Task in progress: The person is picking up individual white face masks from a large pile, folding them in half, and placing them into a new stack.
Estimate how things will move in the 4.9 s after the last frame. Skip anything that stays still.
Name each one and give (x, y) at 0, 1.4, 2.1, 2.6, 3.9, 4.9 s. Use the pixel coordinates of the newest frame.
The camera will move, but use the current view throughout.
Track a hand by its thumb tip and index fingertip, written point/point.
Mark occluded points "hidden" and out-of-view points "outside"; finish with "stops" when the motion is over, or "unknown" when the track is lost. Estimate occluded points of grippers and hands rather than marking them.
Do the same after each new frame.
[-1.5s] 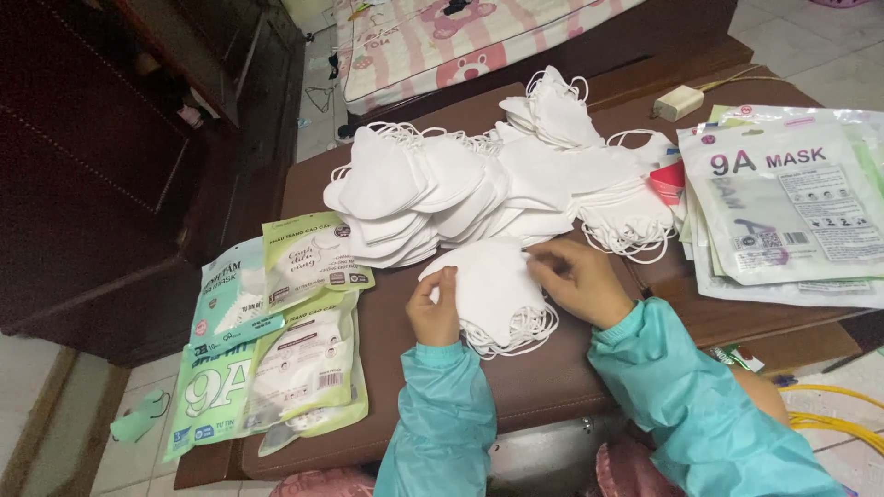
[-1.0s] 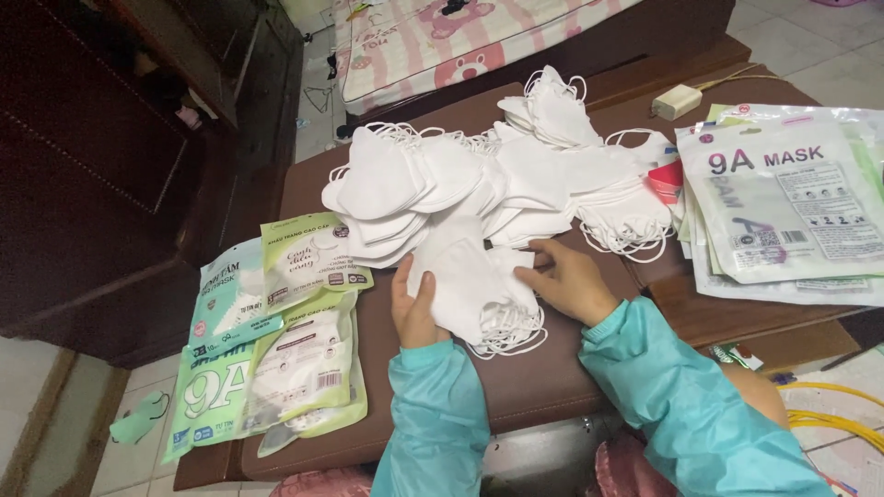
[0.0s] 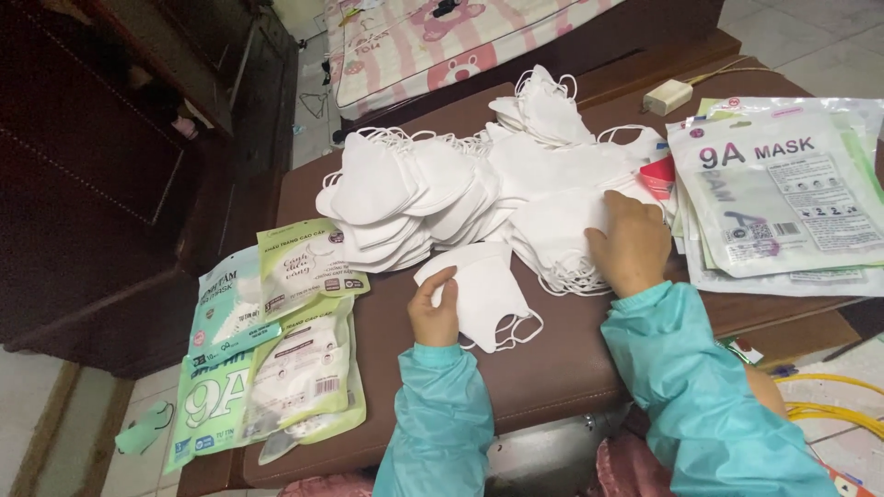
left hand: (454, 282)/(453, 270) (470, 287)/(457, 270) (483, 288)/(450, 254) (467, 288)/(467, 276) (460, 284)/(467, 278) (442, 274)/(442, 268)
right hand: (594, 232)/(608, 199) (553, 237)/(559, 224) (511, 271)/(520, 241) (582, 241)/(606, 206) (600, 219)/(605, 205) (586, 243)/(593, 225)

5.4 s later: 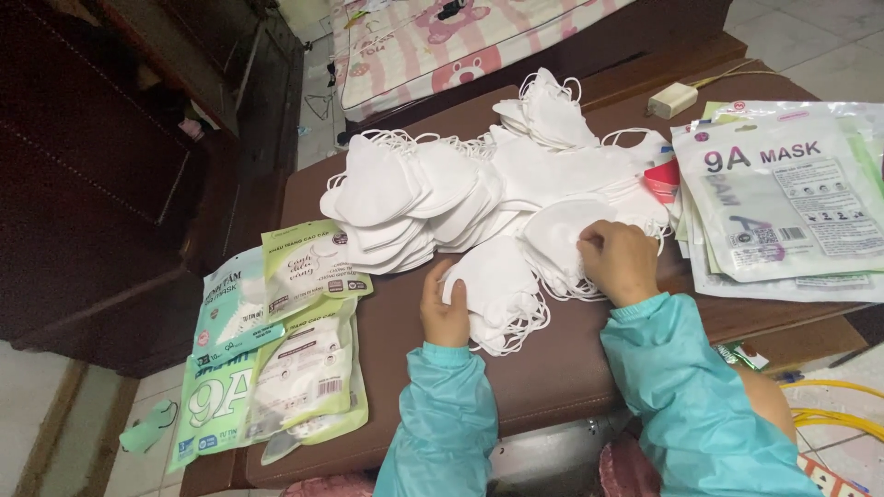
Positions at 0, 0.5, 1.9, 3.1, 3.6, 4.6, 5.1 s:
left hand: (459, 283)/(447, 261) (478, 287)/(470, 276) (468, 287)/(449, 262) (445, 273)/(447, 268) (456, 281)/(451, 271) (447, 282)/(437, 268) (452, 271)/(464, 270)
right hand: (584, 245)/(585, 239) (519, 282)/(514, 273) (556, 271)/(552, 245) (548, 265)/(557, 241) (555, 243)/(550, 233) (567, 246)/(571, 239) (516, 279)/(514, 269)

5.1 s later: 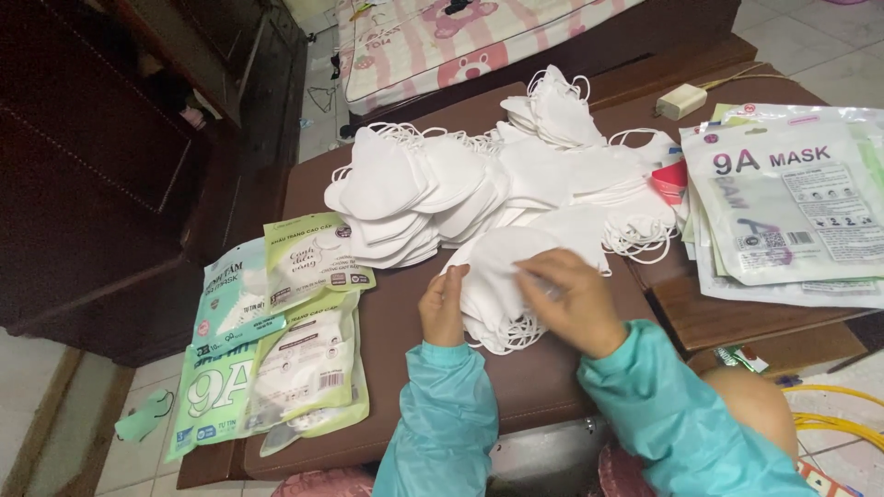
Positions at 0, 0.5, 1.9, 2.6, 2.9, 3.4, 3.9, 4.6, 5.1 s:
small stack of white face masks: (492, 287) (494, 288) (488, 284) (489, 284) (431, 268) (444, 270) (459, 272) (478, 284) (437, 277)
thick stack of white face masks: (573, 232) (573, 232) hidden hidden (501, 292) (541, 262) (583, 238) (588, 229) (588, 229)
left hand: (454, 268)/(465, 267) (454, 276)/(463, 277) (452, 272)/(447, 272) (462, 275)/(455, 273) (396, 276)/(392, 258) (406, 274)/(409, 252) (432, 274)/(425, 268) (445, 276)/(422, 260) (411, 278)/(398, 271)
right hand: (519, 277)/(517, 267) (531, 267)/(529, 254) (579, 237)/(595, 215) (519, 264)/(529, 240) (517, 272)/(536, 240) (555, 255)/(574, 190) (619, 213)/(628, 202) (530, 255)/(531, 237) (524, 296)/(522, 291)

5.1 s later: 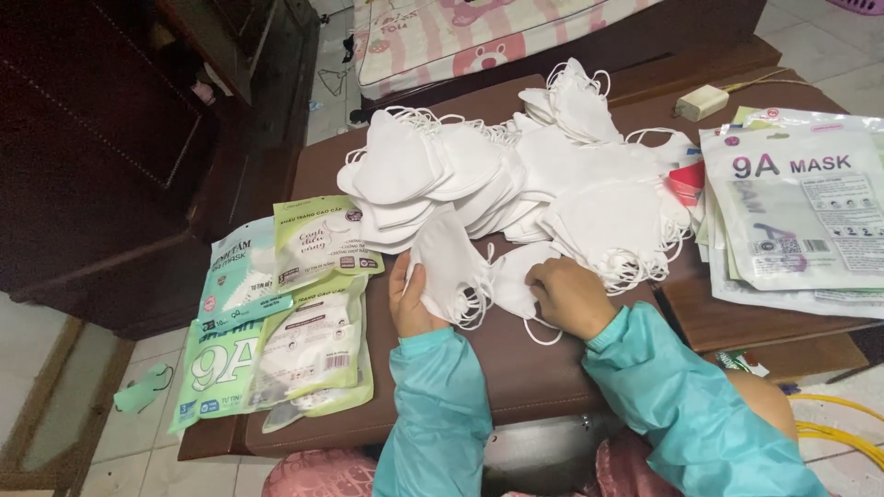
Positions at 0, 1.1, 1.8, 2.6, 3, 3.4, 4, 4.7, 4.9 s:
small stack of white face masks: (447, 265) (500, 283) (508, 283) (502, 283) (507, 278) (506, 275) (501, 276) (514, 277) (515, 274)
left hand: (422, 265)/(409, 257) (471, 274)/(467, 259) (473, 272)/(468, 265) (470, 268)/(469, 270) (469, 266)/(467, 264) (465, 270)/(455, 248) (460, 266)/(450, 249) (477, 269)/(462, 248) (479, 269)/(478, 249)
right hand: (534, 289)/(532, 285) (595, 249)/(597, 235) (586, 252)/(590, 225) (524, 273)/(524, 263) (594, 245)/(597, 235) (504, 293)/(503, 280) (596, 236)/(628, 199) (558, 239)/(566, 221) (618, 222)/(646, 191)

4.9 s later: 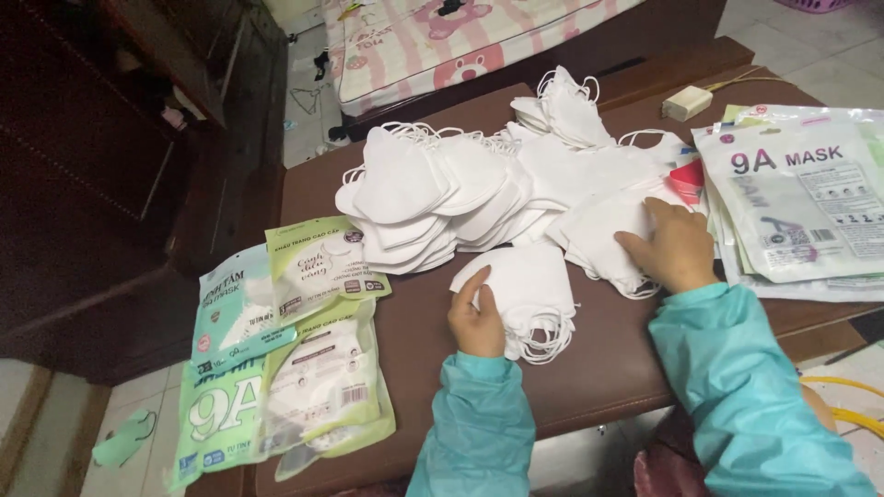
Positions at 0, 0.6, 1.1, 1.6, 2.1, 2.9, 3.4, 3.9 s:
small stack of white face masks: (522, 293) (519, 281) (515, 285) (506, 320) (487, 329) (519, 327) (526, 318) (528, 319)
thick stack of white face masks: (608, 235) (583, 206) (573, 211) (593, 234) (611, 217) stops
left hand: (485, 289)/(483, 269) (492, 269)/(485, 263) (484, 286)/(458, 262) (478, 311)/(474, 301) (452, 325)/(451, 314) (498, 324)/(497, 312) (492, 310)/(495, 299) (491, 314)/(493, 299)
right hand: (622, 235)/(647, 203) (617, 190)/(632, 176) (588, 214)/(601, 195) (635, 242)/(642, 236) (591, 282)/(604, 266) (559, 305)/(567, 289) (638, 264)/(662, 240) (570, 291)/(573, 285)

